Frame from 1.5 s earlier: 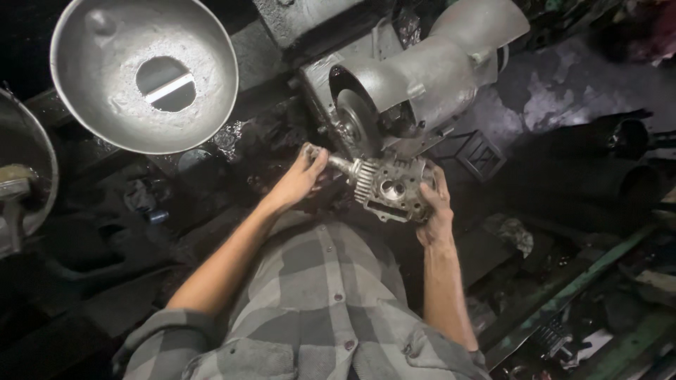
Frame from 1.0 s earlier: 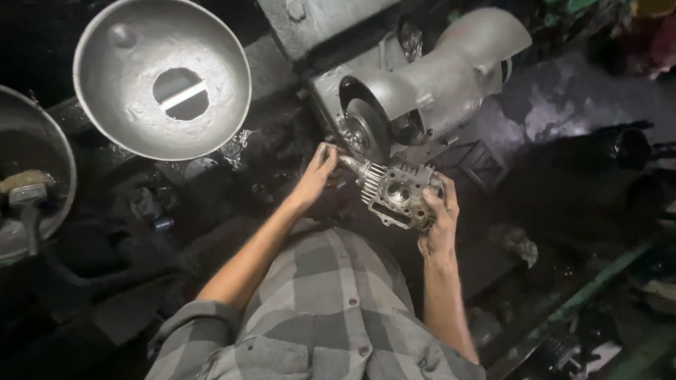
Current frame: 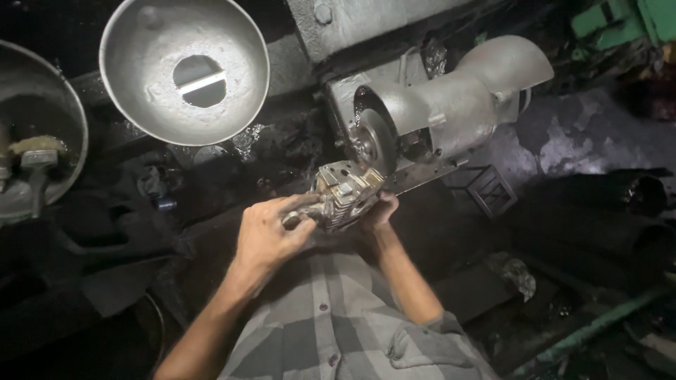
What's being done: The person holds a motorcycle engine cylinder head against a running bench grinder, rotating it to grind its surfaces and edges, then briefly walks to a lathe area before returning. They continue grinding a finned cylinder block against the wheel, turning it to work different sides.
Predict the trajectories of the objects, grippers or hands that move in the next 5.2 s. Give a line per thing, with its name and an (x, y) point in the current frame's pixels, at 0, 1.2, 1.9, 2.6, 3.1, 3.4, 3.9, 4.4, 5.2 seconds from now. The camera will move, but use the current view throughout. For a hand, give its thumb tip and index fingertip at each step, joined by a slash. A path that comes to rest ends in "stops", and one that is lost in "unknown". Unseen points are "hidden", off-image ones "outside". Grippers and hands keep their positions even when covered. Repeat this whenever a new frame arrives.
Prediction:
finned metal cylinder head with intake pipe: (346, 194) (367, 207) (370, 205) (382, 219) (365, 229) (376, 212) (375, 207) (360, 207) (375, 204)
left hand: (311, 221)/(313, 195) (315, 199)/(321, 190) (335, 179)/(329, 175) (343, 219)/(331, 200) (348, 223)/(343, 206) (356, 202)/(365, 201) (355, 193)/(374, 204) (346, 221)/(325, 184) (366, 195)/(344, 189)
right hand: (383, 187)/(355, 160) (405, 204)/(398, 178) (410, 205)/(402, 189) (423, 232)/(425, 204) (386, 219)/(385, 199) (395, 193)/(390, 178) (386, 185)/(384, 172) (375, 216)/(379, 189) (387, 182)/(387, 169)

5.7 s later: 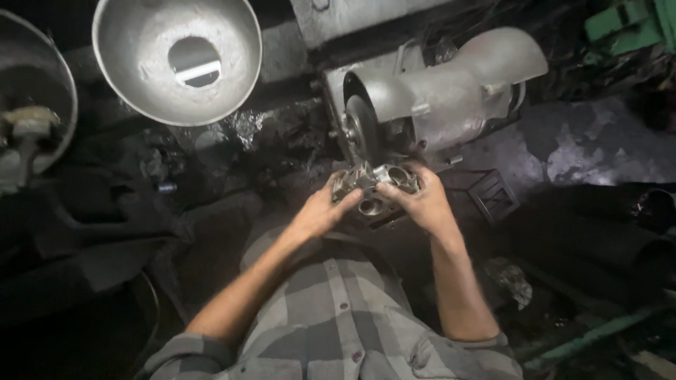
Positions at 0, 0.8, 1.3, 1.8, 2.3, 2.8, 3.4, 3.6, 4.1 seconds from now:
finned metal cylinder head with intake pipe: (373, 192) (367, 189) (360, 188) (381, 219) (376, 219) (351, 189) (366, 198) (375, 219) (370, 210)
left hand: (359, 197)/(346, 175) (353, 182)/(360, 179) (352, 183)/(354, 180) (351, 246)/(361, 178) (343, 249)/(354, 184) (344, 192)/(335, 169) (355, 220)/(344, 174) (346, 245)/(365, 192) (330, 226)/(356, 188)
right hand: (381, 189)/(391, 168) (360, 186)/(388, 171) (356, 185)/(380, 171) (368, 258)/(437, 211) (384, 244)/(400, 202) (369, 202)/(371, 185) (380, 217)/(386, 185) (376, 245)/(389, 203) (382, 238)/(396, 195)

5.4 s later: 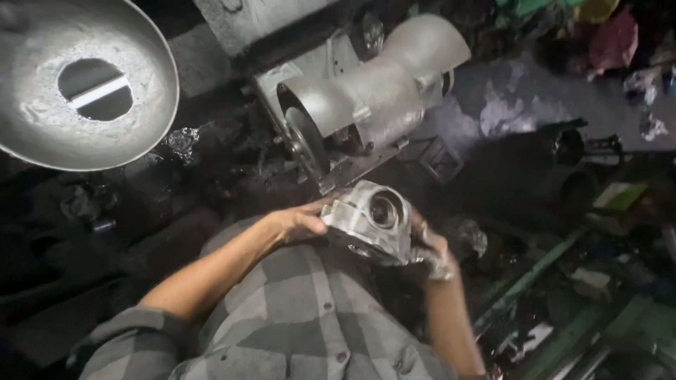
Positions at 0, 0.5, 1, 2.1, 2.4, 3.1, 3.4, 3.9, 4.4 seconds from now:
finned metal cylinder head with intake pipe: (369, 221) (350, 197) (350, 197) (289, 190) (302, 203) (307, 198) (312, 202) (349, 210) (359, 226)
left hand: (327, 228)/(359, 202) (323, 196)/(334, 184) (316, 189)/(335, 177) (268, 199)/(274, 178) (287, 211)/(281, 181) (294, 202)/(295, 190) (298, 191)/(313, 192) (345, 221)/(331, 205) (330, 302)/(304, 216)
right hand: (429, 213)/(405, 196) (368, 209)/(361, 182) (356, 207)/(352, 180) (320, 205)/(308, 185) (328, 231)/(319, 191) (345, 212)/(343, 188) (352, 193)/(343, 174) (387, 211)/(373, 187) (391, 265)/(374, 216)

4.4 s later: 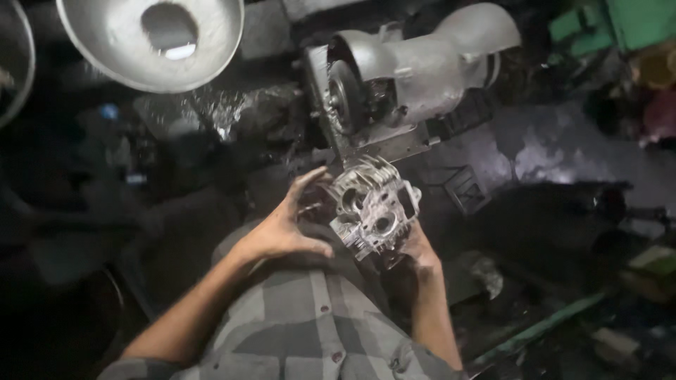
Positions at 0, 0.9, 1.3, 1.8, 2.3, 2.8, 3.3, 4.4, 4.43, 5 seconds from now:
finned metal cylinder head with intake pipe: (373, 208) (306, 207) (323, 178) (328, 178) (336, 188) (328, 173) (407, 205) (315, 156) (316, 156) (354, 183)
left hand: (330, 256)/(325, 168) (276, 218)/(294, 162) (299, 181)/(305, 148) (314, 173)/(311, 149) (325, 181)/(319, 151) (318, 166)/(308, 142) (368, 184)/(375, 165) (296, 165)/(291, 116) (298, 165)/(294, 118) (331, 198)/(340, 147)
right hand: (397, 251)/(390, 204) (355, 215)/(330, 198) (360, 177)/(333, 164) (368, 175)/(340, 167) (375, 191)/(350, 181) (367, 174)/(336, 165) (434, 220)/(417, 202) (358, 162)/(332, 148) (360, 163)/(333, 150) (391, 202)/(375, 173)

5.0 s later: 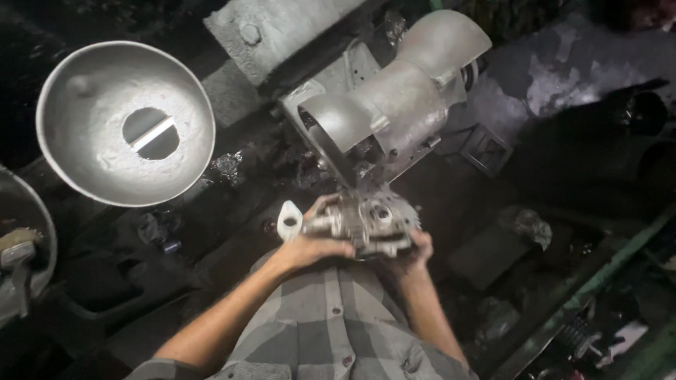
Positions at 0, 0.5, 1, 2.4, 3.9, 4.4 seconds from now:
finned metal cylinder head with intake pipe: (372, 223) (351, 227) (334, 208) (372, 252) (402, 240) (375, 256)
left hand: (354, 251)/(346, 191) (329, 259)/(326, 198) (326, 220)/(309, 184) (348, 264)/(348, 221) (390, 252)/(380, 198) (333, 302)/(373, 237)
right hand: (414, 232)/(388, 199) (397, 234)/(358, 207) (375, 195)/(347, 192) (408, 231)/(373, 222) (413, 252)/(418, 225) (451, 286)/(431, 233)

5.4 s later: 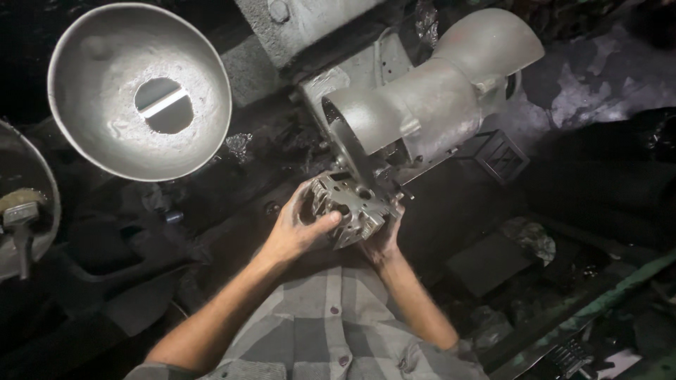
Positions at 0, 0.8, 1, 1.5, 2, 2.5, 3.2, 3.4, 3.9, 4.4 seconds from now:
finned metal cylinder head with intake pipe: (352, 209) (437, 248) (388, 256) (350, 223) (359, 211) (358, 212) (359, 206) (422, 227) (437, 280) (368, 241)
left hand: (338, 218)/(328, 178) (382, 280)/(388, 209) (362, 275)/(386, 214) (334, 246)/(327, 188) (335, 205)/(334, 182) (336, 205)/(333, 182) (344, 206)/(337, 176) (398, 244)/(391, 188) (403, 292)/(407, 259) (322, 244)/(337, 261)
right hand: (400, 199)/(358, 189) (446, 276)/(458, 238) (441, 306)/(454, 252) (391, 202)/(359, 196) (397, 185)/(370, 179) (398, 181)/(370, 173) (393, 174)/(369, 170) (460, 221)/(430, 207) (477, 338)/(527, 289) (410, 326)/(447, 279)

